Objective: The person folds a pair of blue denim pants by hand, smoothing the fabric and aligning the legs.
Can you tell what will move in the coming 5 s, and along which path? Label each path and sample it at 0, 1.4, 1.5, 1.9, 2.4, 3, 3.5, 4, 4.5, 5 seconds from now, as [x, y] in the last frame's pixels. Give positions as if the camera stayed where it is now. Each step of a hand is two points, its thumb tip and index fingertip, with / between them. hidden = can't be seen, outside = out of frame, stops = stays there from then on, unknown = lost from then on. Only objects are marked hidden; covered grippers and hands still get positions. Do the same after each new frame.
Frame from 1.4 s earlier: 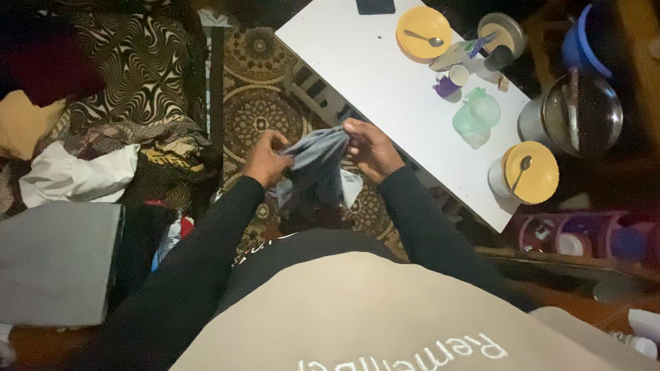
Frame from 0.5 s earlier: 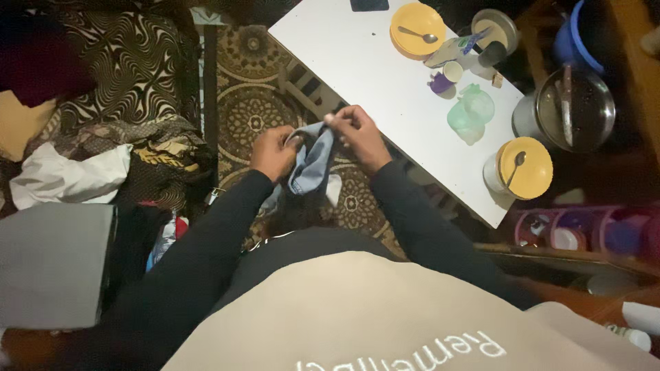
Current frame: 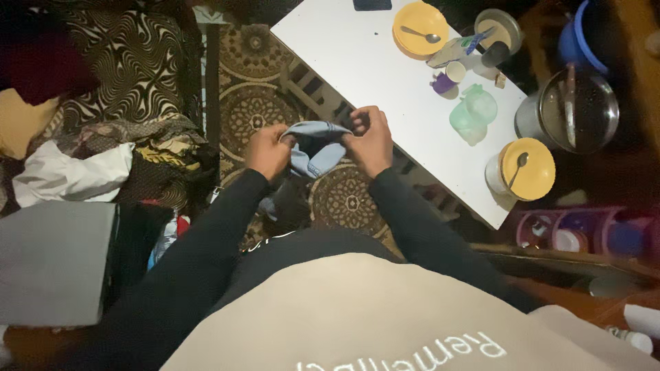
blue denim pants: [307, 163] [297, 173] [297, 170] [297, 172] [302, 177] [300, 163] [305, 162] [304, 162] [306, 163] [302, 166]
left hand: [292, 138]/[291, 136] [292, 146]/[288, 146] [289, 145]/[286, 142] [296, 132]/[293, 136] [313, 157]/[301, 137] [286, 135]/[284, 149] [275, 134]/[279, 132] [281, 138]/[274, 138] [305, 152]/[300, 133] [300, 135]/[294, 133]
right hand: [346, 136]/[356, 119] [306, 165]/[313, 165] [311, 158]/[322, 160] [319, 125]/[326, 148] [324, 120]/[325, 138] [305, 135]/[312, 119] [341, 126]/[346, 120] [337, 134]/[333, 137] [331, 130]/[337, 135] [327, 130]/[321, 128]

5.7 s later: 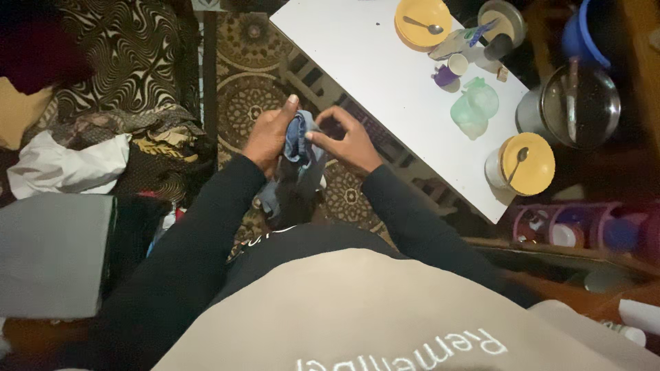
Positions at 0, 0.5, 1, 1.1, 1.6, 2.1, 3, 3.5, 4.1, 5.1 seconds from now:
blue denim pants: [300, 165] [301, 174] [301, 174] [301, 176] [304, 172] [304, 171] [304, 167] [306, 153] [306, 140] [321, 142]
left hand: [292, 101]/[298, 130] [319, 139]/[302, 134] [293, 132]/[290, 129] [297, 132]/[292, 130] [276, 143]/[278, 139] [283, 141]/[291, 136] [278, 128]/[282, 130] [283, 131]/[276, 125] [269, 92]/[287, 89] [300, 153]/[298, 151]
right hand: [310, 138]/[320, 128] [328, 137]/[329, 133] [321, 143]/[333, 131] [321, 145]/[333, 130] [332, 136]/[334, 128] [343, 126]/[338, 128] [348, 117]/[341, 119] [343, 116]/[339, 112] [321, 164]/[322, 121] [374, 89]/[349, 94]

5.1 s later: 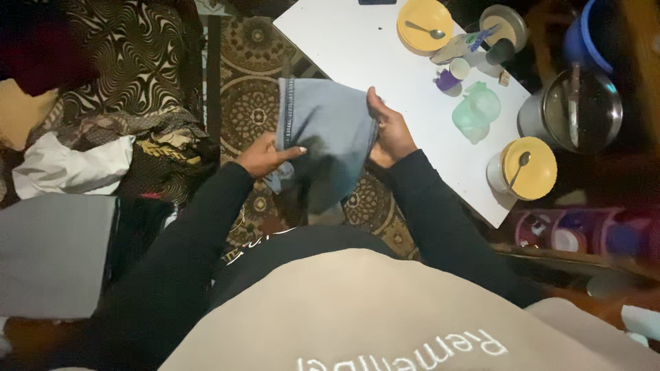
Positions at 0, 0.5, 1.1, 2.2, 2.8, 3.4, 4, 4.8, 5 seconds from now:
blue denim pants: [322, 142] [304, 155] [303, 144] [308, 151] [308, 152] [329, 153] [307, 166] [298, 156] [309, 159]
left hand: [301, 154]/[299, 151] [282, 104]/[287, 111] [235, 95]/[243, 102] [269, 116]/[276, 131] [251, 121]/[242, 139] [324, 181]/[323, 165] [296, 135]/[302, 142] [254, 116]/[274, 114] [235, 117]/[257, 113]
right hand: [374, 90]/[349, 95] [339, 163]/[337, 153] [344, 127]/[338, 139] [340, 141]/[339, 154] [340, 123]/[340, 137] [359, 107]/[355, 112] [326, 134]/[316, 129] [324, 169]/[325, 151] [333, 145]/[344, 136]

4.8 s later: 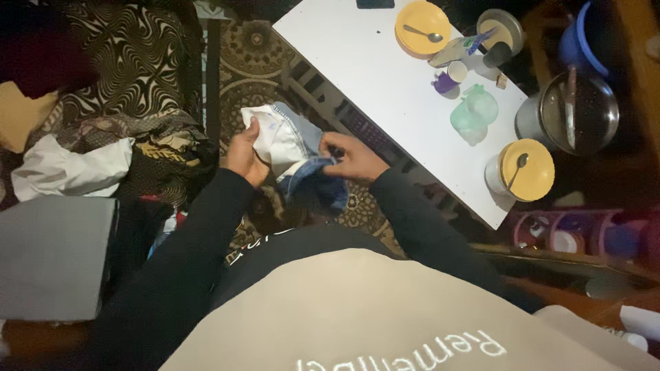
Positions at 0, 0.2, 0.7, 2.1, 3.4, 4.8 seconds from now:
blue denim pants: [299, 157] [310, 160] [321, 163] [315, 150] [301, 149] [312, 153]
left hand: [255, 116]/[274, 114] [236, 117]/[257, 113] [256, 155]/[257, 153] [221, 158]/[224, 153] [262, 142]/[279, 152] [294, 117]/[296, 108]
right hand: [324, 169]/[326, 151] [334, 145]/[345, 136] [346, 131]/[359, 132] [388, 113]/[381, 120] [368, 114]/[370, 103] [329, 126]/[324, 113]

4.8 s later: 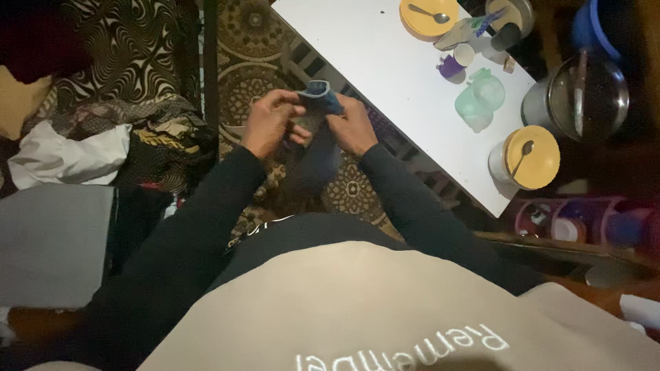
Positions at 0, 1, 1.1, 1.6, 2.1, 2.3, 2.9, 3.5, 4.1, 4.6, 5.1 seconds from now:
blue denim pants: [313, 144] [315, 137] [317, 140] [316, 146] [307, 140] [309, 134] [305, 121] [311, 127] [310, 134] [305, 130] [304, 127]
left hand: [295, 107]/[297, 99] [258, 180]/[266, 148] [249, 183]/[259, 154] [252, 166]/[247, 153] [230, 148]/[233, 136] [235, 141]/[222, 135] [228, 120]/[219, 115] [222, 116]/[217, 109] [224, 118]/[218, 108] [219, 113]/[200, 102] [222, 111]/[209, 117]
right hand: [331, 117]/[325, 104] [376, 105]/[366, 94] [381, 108]/[382, 80] [395, 123]/[397, 102] [386, 117]/[392, 103] [409, 109]/[401, 101] [412, 102]/[409, 97] [397, 126]/[408, 120] [404, 103]/[413, 104] [399, 103]/[409, 107] [388, 104]/[400, 111]

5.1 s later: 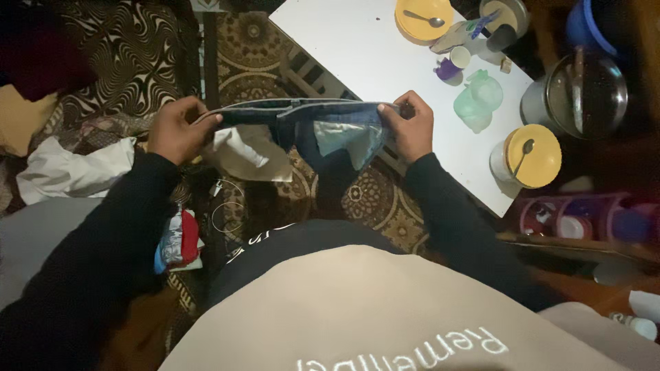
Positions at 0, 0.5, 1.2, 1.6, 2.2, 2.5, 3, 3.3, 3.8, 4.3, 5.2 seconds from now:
blue denim pants: [299, 134] [304, 136] [307, 126] [298, 126] [311, 125] [313, 126] [307, 153] [304, 148] [303, 148] [301, 149] [297, 154]
left hand: [217, 121]/[205, 128] [260, 119]/[246, 123] [301, 133]/[280, 117] [296, 128]/[291, 123] [318, 154]/[310, 131] [309, 149]/[298, 122] [284, 141]/[286, 124] [278, 140]/[280, 122] [275, 141]/[280, 128] [254, 139]/[259, 127] [260, 148]/[267, 137]
right hand: [382, 108]/[394, 115] [344, 118]/[358, 129] [310, 123]/[318, 132] [306, 124]/[312, 131] [312, 123]/[314, 129] [309, 122]/[311, 131] [317, 120]/[317, 122] [335, 130]/[340, 112] [334, 140]/[337, 129] [345, 125]/[350, 127] [351, 128]/[333, 118]

